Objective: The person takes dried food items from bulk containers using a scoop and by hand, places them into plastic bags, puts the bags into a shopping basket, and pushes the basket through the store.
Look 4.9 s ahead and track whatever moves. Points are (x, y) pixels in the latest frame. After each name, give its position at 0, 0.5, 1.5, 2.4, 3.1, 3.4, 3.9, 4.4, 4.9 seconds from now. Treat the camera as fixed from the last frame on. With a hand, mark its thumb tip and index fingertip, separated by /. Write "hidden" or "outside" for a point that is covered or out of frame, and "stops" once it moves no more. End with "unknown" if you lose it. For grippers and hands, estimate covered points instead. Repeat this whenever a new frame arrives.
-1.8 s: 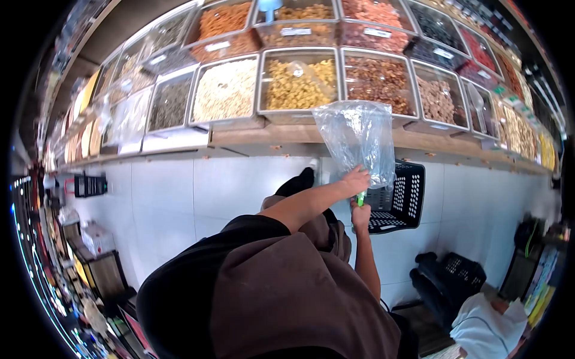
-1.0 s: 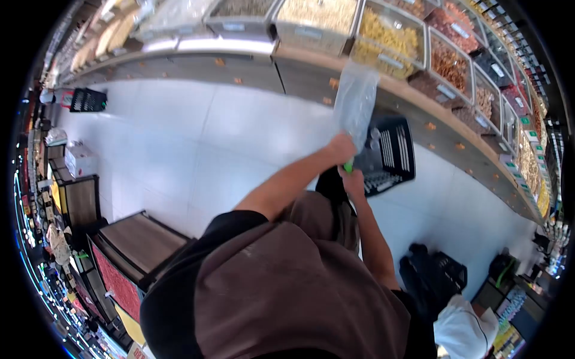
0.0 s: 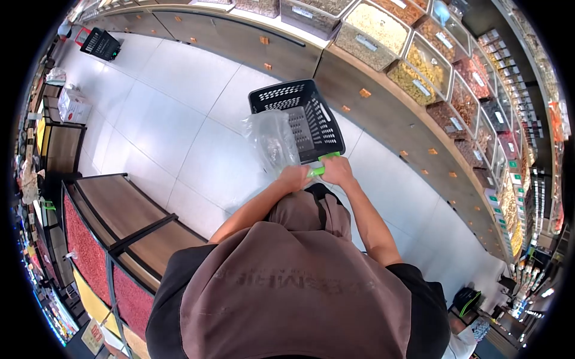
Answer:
black shopping basket with green handle: (298, 121) (278, 96) (227, 68) (183, 58) (179, 57) (177, 52) (175, 57) stops
clear plastic bag: (272, 141) (252, 118) (208, 73) (163, 57) (154, 57) (158, 43) outside outside outside
left hand: (311, 179)/(305, 173) (307, 131)/(300, 128) (243, 64)/(236, 69) (184, 44)/(180, 49) (177, 42)/(173, 48) (178, 32)/(176, 36) outside outside outside
right hand: (323, 172)/(326, 167) (317, 121)/(319, 116) (307, 84)/(310, 82) (264, 20)/(266, 23) outside outside outside outside outside

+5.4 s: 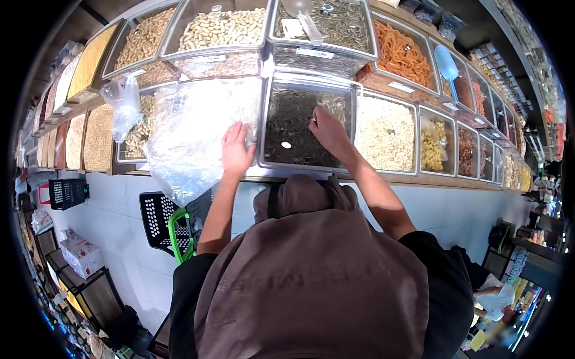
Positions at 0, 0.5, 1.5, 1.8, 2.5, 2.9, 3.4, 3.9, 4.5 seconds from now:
clear plastic bag: (186, 151) (202, 140) (250, 129) (238, 136) (185, 95) (250, 101) (236, 110) (241, 116) (239, 110)
clear bin lid with knob: (310, 124) (382, 138) (389, 132) stops
translucent white plastic scoop: (303, 14) (303, 14) (303, 14) (303, 14) (344, 47) (354, 135) (316, 135) (312, 144) (310, 139)
left hand: (252, 145)/(245, 125) (247, 142)/(243, 118) (220, 133)/(201, 128) (189, 163)/(182, 172) (260, 129)/(246, 127) (301, 121)/(290, 120) (282, 141)/(275, 145) (282, 162)/(278, 161) (260, 136)/(260, 140)
right hand: (315, 123)/(319, 118) (390, 137)/(391, 131) (397, 120)/(402, 112) (343, 48)/(349, 41) (370, 86)/(366, 78) (369, 162)/(368, 161) (321, 147)/(322, 149) (314, 146)/(319, 150) (313, 144)/(315, 153)

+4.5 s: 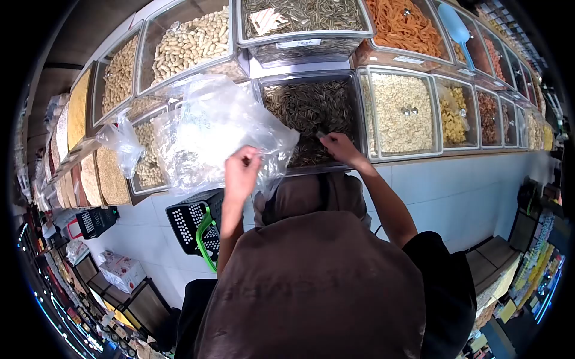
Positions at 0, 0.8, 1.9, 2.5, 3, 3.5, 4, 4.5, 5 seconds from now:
clear plastic bag: (229, 130) (216, 141) (211, 139) (199, 141) (210, 135) (204, 139) (201, 142) (199, 143) (199, 148)
translucent white plastic scoop: (317, 134) (320, 136) (263, 128) (252, 134) (333, 135) (316, 135) (305, 132) (311, 130) (315, 122)
left hand: (258, 153)/(260, 156) (239, 126)/(240, 131) (242, 116)/(252, 114) (224, 125)/(231, 120) (243, 134)/(247, 146) (233, 137)/(241, 142) (227, 142)/(235, 139) (222, 146)/(231, 142) (215, 140)/(225, 134)
right hand: (321, 140)/(325, 148) (322, 142)/(329, 153) (268, 133)/(281, 134) (274, 149)/(287, 148) (344, 150)/(357, 157) (311, 136)/(319, 150) (301, 132)/(312, 148) (309, 129)/(318, 145) (319, 139)/(335, 154)

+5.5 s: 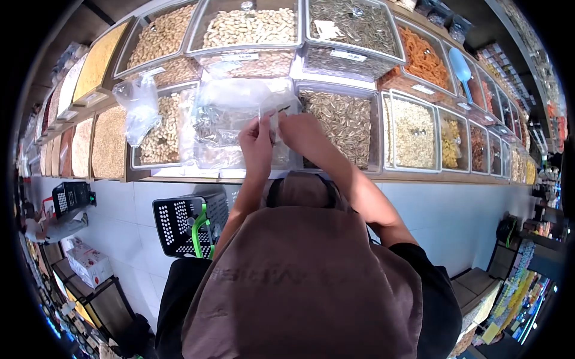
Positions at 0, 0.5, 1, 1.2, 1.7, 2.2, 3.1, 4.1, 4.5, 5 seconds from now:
clear plastic bag: (243, 121) (251, 118) (247, 122) (240, 120) (247, 115) (245, 112) (278, 104) (281, 103) (280, 105) (262, 106)
translucent white plastic scoop: (271, 124) (314, 113) (287, 85) (284, 80) (286, 80) (290, 74) (330, 137) (361, 133) (307, 130) (294, 118)
left hand: (266, 116)/(274, 113) (248, 113)/(257, 111) (226, 122)/(234, 115) (210, 125)/(217, 117) (247, 124)/(248, 120) (197, 111)/(210, 100) (252, 111)/(265, 115) (293, 98)/(306, 99) (298, 102)/(311, 101) (243, 104)/(259, 95)
right hand: (280, 131)/(287, 123) (328, 140)/(338, 144) (283, 113)/(290, 123) (278, 107)/(284, 122) (279, 116)/(283, 123) (289, 119)/(291, 118) (331, 135)/(334, 147) (380, 146)/(380, 162) (317, 138)/(322, 139) (321, 135)/(325, 133)

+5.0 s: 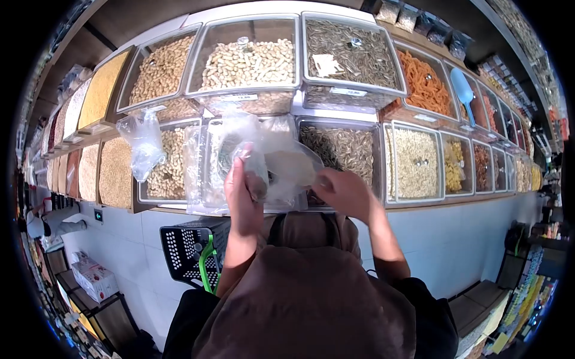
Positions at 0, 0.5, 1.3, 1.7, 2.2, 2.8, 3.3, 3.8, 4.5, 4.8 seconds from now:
clear plastic bag: (261, 162) (274, 158) (277, 162) (284, 160) (283, 161) (262, 161) (292, 158) (311, 160) (324, 160) (330, 159)
translucent white plastic scoop: (293, 168) (351, 188) (336, 175) (349, 174) (362, 169) (277, 166) (374, 181) (348, 177) stops
left hand: (241, 161)/(258, 149) (226, 144)/(240, 143) (230, 158)/(246, 150) (251, 153)/(263, 140) (286, 171)/(280, 142) (285, 191)/(267, 149) (299, 174)/(289, 139) (318, 171)/(300, 145) (325, 189)/(308, 170) (329, 182)/(313, 162)
right hand: (320, 185)/(324, 181) (360, 200)/(365, 210) (345, 176)/(343, 189) (363, 188)/(359, 197) (390, 187)/(385, 198) (302, 175)/(306, 170) (392, 206)/(390, 204) (344, 181)/(349, 183) (343, 173)/(344, 189) (345, 173)/(348, 188)

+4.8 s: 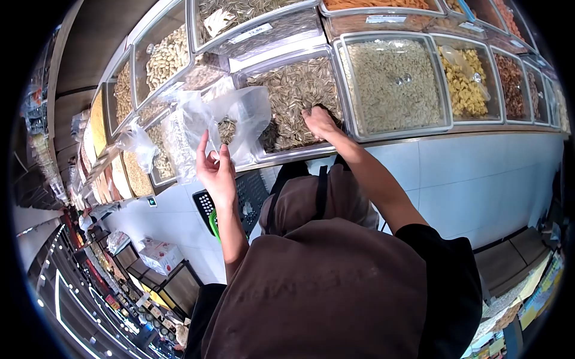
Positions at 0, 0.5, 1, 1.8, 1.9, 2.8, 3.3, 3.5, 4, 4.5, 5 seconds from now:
clear plastic bag: (225, 121) (192, 129) (116, 159) (184, 194) (201, 212) (247, 290) (234, 287) (217, 287) (201, 251) (223, 241) (224, 223)
translucent white plastic scoop: (302, 115) (302, 114) (294, 114) (210, 179) (210, 179) hidden hidden hidden hidden hidden hidden
left hand: (226, 146)/(207, 132) (204, 144)/(200, 127) (109, 161)/(103, 155) (193, 257)/(192, 267) (206, 272)/(195, 255) (248, 297)/(242, 291) (244, 294)/(244, 291) (229, 293)/(229, 292) (204, 261)/(200, 259) (216, 244)/(215, 243) (217, 228)/(219, 227)
right hand: (303, 111)/(313, 127) (297, 112)/(307, 121) (284, 119)/(301, 106) (216, 214)/(203, 189) (230, 225)/(214, 206) (244, 302)/(238, 300) (238, 299)/(238, 293) (221, 300)/(226, 293) (202, 256)/(199, 254) (222, 245)/(220, 240) (227, 231)/(231, 230)

